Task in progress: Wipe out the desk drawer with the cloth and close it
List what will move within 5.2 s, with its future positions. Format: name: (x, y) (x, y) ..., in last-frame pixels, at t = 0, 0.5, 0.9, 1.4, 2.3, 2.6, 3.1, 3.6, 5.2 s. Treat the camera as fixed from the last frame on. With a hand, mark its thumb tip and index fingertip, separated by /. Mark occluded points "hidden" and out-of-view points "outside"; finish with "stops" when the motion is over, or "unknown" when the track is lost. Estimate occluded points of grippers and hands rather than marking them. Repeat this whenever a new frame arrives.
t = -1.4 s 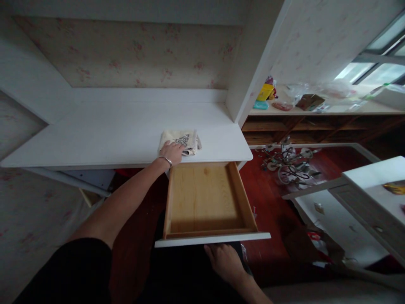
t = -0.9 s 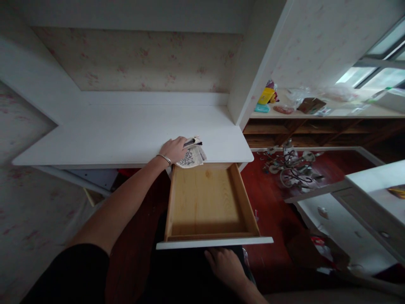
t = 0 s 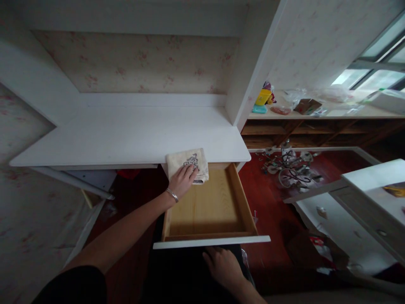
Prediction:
cream printed cloth: (188, 166) (191, 180) (219, 185) (209, 190) (190, 199) (190, 180) (217, 182) (221, 209) (215, 183)
left hand: (190, 178)/(198, 170) (191, 193)/(198, 181) (227, 205)/(230, 189) unknown

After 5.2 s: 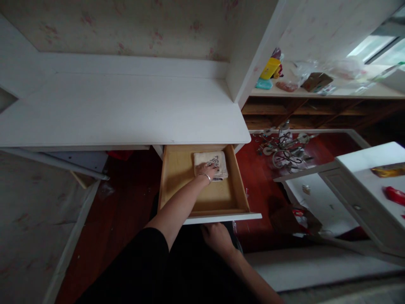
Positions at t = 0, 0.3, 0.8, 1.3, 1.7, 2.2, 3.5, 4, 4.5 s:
cream printed cloth: (211, 165) (214, 171) (205, 181) (194, 192) (184, 186) (197, 162) (189, 162) (188, 161) (180, 157)
left hand: (213, 174)/(219, 169) (217, 181)/(222, 176) unknown

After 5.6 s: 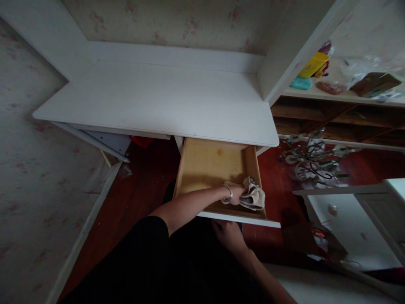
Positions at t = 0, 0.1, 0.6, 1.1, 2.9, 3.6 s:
cream printed cloth: (239, 197) (246, 204) (193, 195) (191, 157) (235, 156) (249, 200)

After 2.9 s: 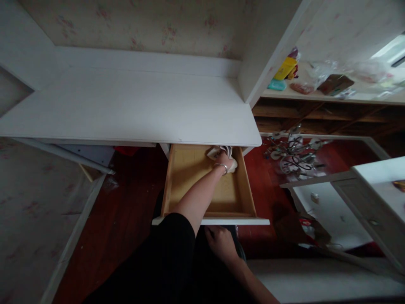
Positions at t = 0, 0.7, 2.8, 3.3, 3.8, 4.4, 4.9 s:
cream printed cloth: (223, 158) (238, 202) (191, 157) (229, 163) (230, 205) (179, 186) (183, 166)
left hand: (230, 160)/(228, 154) (227, 209)/(232, 209) (205, 156)/(201, 153) (233, 178)/(233, 167) (224, 215)/(230, 215) (178, 184)/(177, 187) (183, 163)/(184, 165)

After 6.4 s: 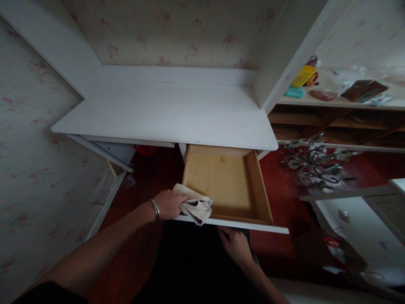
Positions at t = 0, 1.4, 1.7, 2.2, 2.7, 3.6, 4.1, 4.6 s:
cream printed cloth: (194, 204) (262, 183) (258, 164) (274, 212) (204, 211) (194, 163) (186, 208) (231, 202)
wooden desk drawer with white front: (225, 187) (224, 186) (222, 184) (224, 184) (226, 187) (224, 185) (225, 183) (223, 175)
left hand: (182, 206)/(190, 202) (257, 180)/(264, 186) (255, 162)/(260, 162) (266, 217)/(275, 217) (200, 214)/(201, 215) (188, 167)/(196, 165) (169, 210)/(183, 199) (235, 223)/(240, 208)
right hand: (222, 230)/(217, 228) (223, 228)/(218, 229) (223, 229)/(218, 229) (223, 229)/(218, 230) (221, 230)/(217, 230) (221, 228)/(216, 226) (220, 223)/(216, 221) (223, 210)/(220, 211)

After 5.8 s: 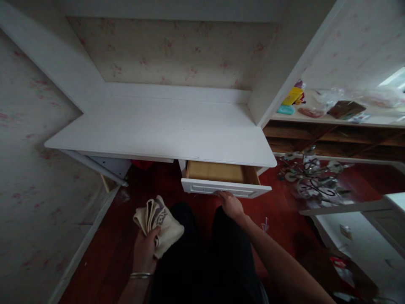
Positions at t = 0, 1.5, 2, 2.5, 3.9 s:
cream printed cloth: (158, 225) (211, 169) (250, 176) (209, 177) (222, 179)
wooden desk drawer with white front: (225, 177) (219, 167) stops
left hand: (161, 227)/(155, 219) (217, 166)/(215, 162) (258, 169)/(257, 167) (216, 173)/(214, 172) (227, 174)/(226, 174)
right hand: (221, 196)/(216, 194) (259, 158)/(264, 159) stops

